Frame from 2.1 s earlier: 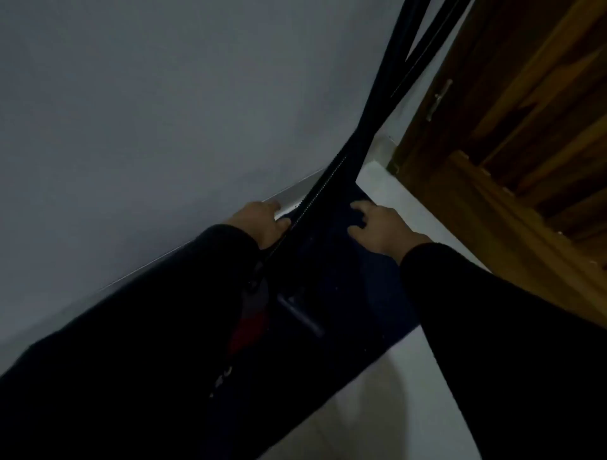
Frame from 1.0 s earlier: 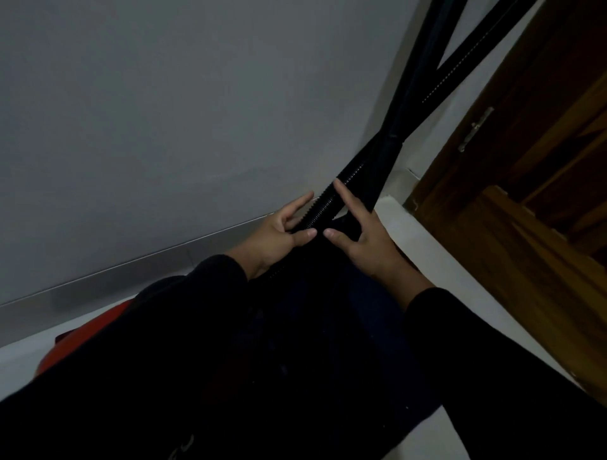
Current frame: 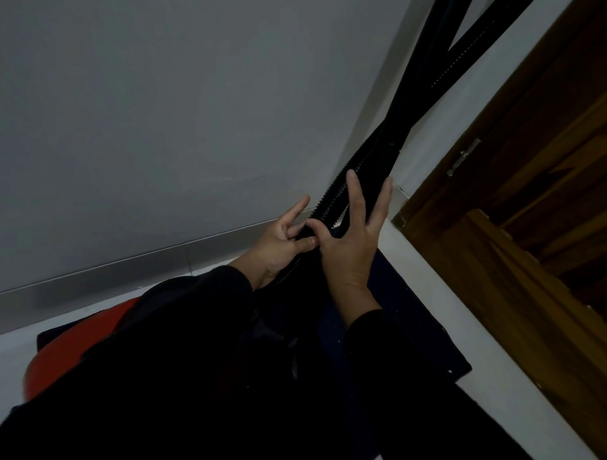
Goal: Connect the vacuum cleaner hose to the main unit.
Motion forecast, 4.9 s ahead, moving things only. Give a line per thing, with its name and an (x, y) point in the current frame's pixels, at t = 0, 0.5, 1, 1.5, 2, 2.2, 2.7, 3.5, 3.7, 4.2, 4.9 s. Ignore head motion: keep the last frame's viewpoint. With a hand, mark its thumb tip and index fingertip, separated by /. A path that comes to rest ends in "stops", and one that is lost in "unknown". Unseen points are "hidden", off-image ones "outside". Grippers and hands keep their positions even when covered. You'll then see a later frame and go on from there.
red canister vacuum cleaner: (81, 341) (81, 341) (81, 341) (145, 392) (142, 453) outside hidden hidden hidden hidden hidden
black vacuum hose with wand and floor nozzle: (381, 156) (402, 143) (402, 144) (391, 166) (442, 166) (524, 148) hidden hidden hidden hidden hidden
left hand: (315, 246)/(308, 201) (318, 248)/(316, 202) (319, 256)/(319, 215) (189, 324)/(200, 291) (217, 327)/(229, 305) (250, 350)/(261, 309) unknown
right hand: (312, 221)/(349, 172) (311, 215)/(343, 168) (309, 221)/(323, 190) (293, 234)/(315, 202) (341, 222)/(364, 194) (408, 208)/(431, 177) unknown

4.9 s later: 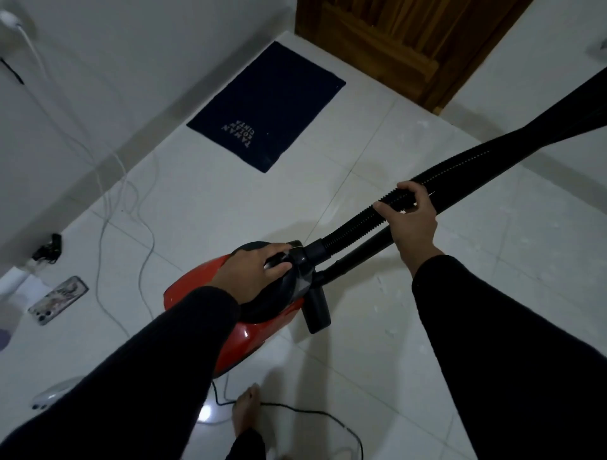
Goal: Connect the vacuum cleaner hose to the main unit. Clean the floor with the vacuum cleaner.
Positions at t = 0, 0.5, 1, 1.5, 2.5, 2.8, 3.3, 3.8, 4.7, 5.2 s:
red canister vacuum cleaner: (245, 311) (264, 376) (272, 356) (273, 356) (253, 376) (248, 377) stops
black vacuum hose with wand and floor nozzle: (451, 180) (413, 249) (366, 254) (362, 259) (316, 262) (282, 255) (240, 275) (234, 271) (255, 287) (282, 298)
left hand: (289, 263)/(294, 245) (294, 326)/(293, 306) (291, 310)/(289, 297) (294, 302)/(289, 292) (250, 352)/(268, 321) (253, 349)/(257, 320) (238, 359)/(255, 323) (240, 356)/(252, 321) (233, 308)/(240, 287) (281, 321)/(275, 308)
right hand: (375, 203)/(394, 187) (357, 268)/(371, 253) (329, 269)/(336, 261) (322, 273)/(325, 267) (299, 287)/(294, 279) (292, 289)/(283, 283) (275, 292)/(260, 288) (276, 292)/(260, 286) (279, 289)/(265, 282) (303, 279)/(316, 272)

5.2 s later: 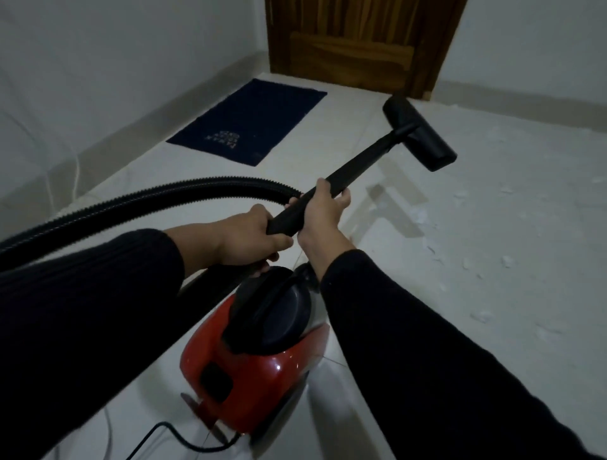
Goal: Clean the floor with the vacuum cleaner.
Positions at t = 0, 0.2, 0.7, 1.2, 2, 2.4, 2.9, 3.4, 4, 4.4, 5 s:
black vacuum hose with wand and floor nozzle: (289, 218) (287, 250) (268, 327) outside outside outside (282, 412) (387, 233) (375, 142) (379, 102) (391, 65)
left hand: (293, 239)/(279, 229) (290, 279)/(289, 238) (264, 357)/(274, 325) outside unknown
right hand: (318, 182)/(338, 186) (320, 203)/(333, 206) (299, 268)/(307, 286) (241, 337)/(256, 345) outside (275, 428)/(309, 408) (282, 303)/(309, 302) (353, 204)/(359, 214) (362, 132)/(369, 145) (371, 104)/(372, 114) (382, 78)/(387, 88)

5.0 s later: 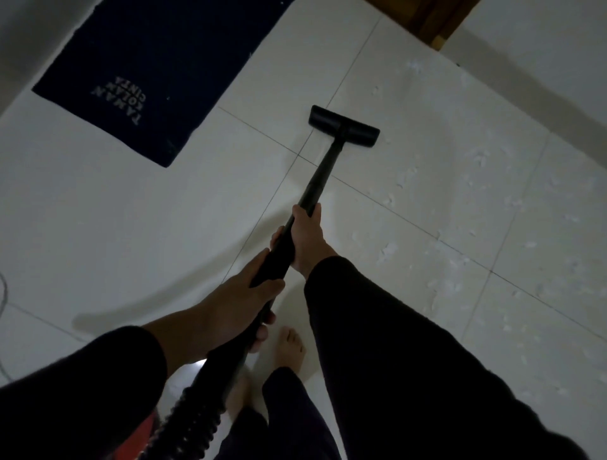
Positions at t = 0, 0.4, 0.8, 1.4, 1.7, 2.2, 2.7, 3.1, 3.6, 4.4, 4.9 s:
black vacuum hose with wand and floor nozzle: (280, 258) (285, 188) (308, 139) (360, 86) (390, 77) (416, 87) (431, 90) (399, 106) (351, 170) (345, 244) (356, 289)
left hand: (285, 277)/(290, 242) (292, 186)/(294, 155) (314, 122)/(316, 104) (376, 59)/(372, 52) (408, 47)/(403, 44) (437, 58)/(433, 53) (453, 60)/(450, 58) (421, 77)/(425, 68) (363, 154)/(370, 138) (367, 251)/(373, 216) (382, 320)/(392, 297)
right hand: (291, 211)/(305, 202) (299, 151)/(310, 146) (323, 111)/(334, 111) (372, 63)/(381, 63) (401, 57)/(408, 59) (427, 68)/(434, 70) (441, 74)/(447, 78) (410, 90)/(418, 92) (367, 147)/(380, 146) (362, 209)/(376, 202) (371, 245)/(379, 236)

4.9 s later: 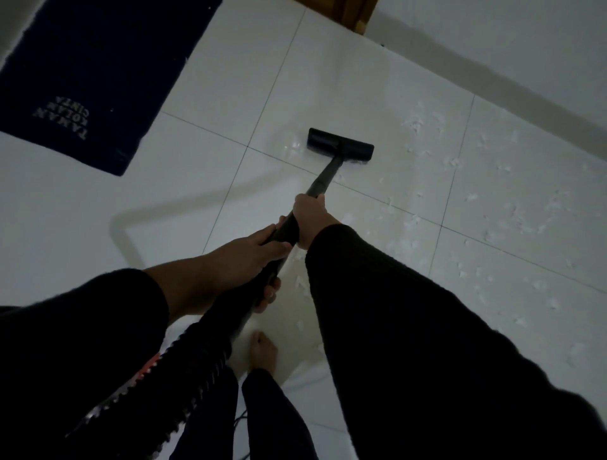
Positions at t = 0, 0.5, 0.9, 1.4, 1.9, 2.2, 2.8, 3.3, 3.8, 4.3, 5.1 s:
black vacuum hose with wand and floor nozzle: (285, 235) (291, 248) (264, 301) (230, 380) (242, 415) (239, 447) outside outside outside outside outside
left hand: (291, 243)/(298, 224) (294, 270)/(300, 259) (261, 344)/(279, 315) (210, 458)/(233, 396) outside/(245, 421) outside/(246, 454) outside outside outside outside outside
right hand: (299, 201)/(310, 195) (298, 213)/(302, 215) (280, 250)/(275, 254) (255, 309)/(251, 311) (262, 347)/(278, 323) (255, 376)/(274, 347) (259, 409)/(278, 378) (220, 444)/(245, 405) outside outside outside

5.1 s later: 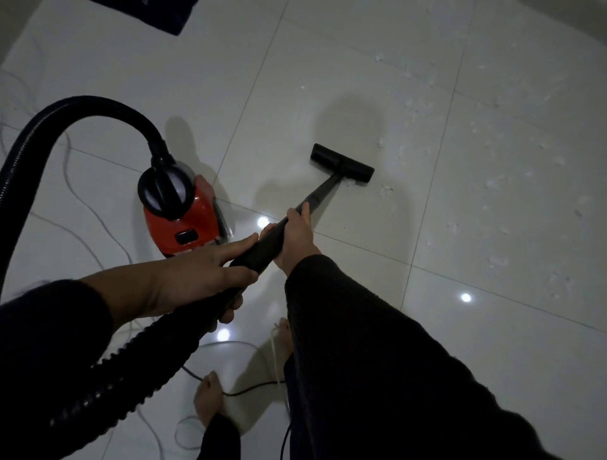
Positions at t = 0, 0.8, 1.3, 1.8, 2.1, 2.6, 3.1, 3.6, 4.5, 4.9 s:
black vacuum hose with wand and floor nozzle: (263, 251) (190, 310) (118, 381) (117, 423) (177, 403) (275, 357) (370, 301) (379, 235) (406, 129) (412, 93)
left hand: (260, 272)/(270, 224) (155, 348)/(192, 291) (48, 444)/(113, 372) outside/(118, 417) outside/(182, 401) (275, 397)/(296, 342) (392, 325)/(401, 274) (401, 246)/(399, 201) (427, 125)/(428, 78) (438, 83)/(434, 39)
right hand: (284, 213)/(299, 203) (233, 271)/(258, 261) (191, 333)/(220, 321) (187, 368)/(215, 354) (234, 352)/(260, 338) (309, 308)/(323, 295) (376, 254)/(387, 250) (385, 195)/(396, 193) (402, 101)/(406, 102) (406, 71)/(409, 71)

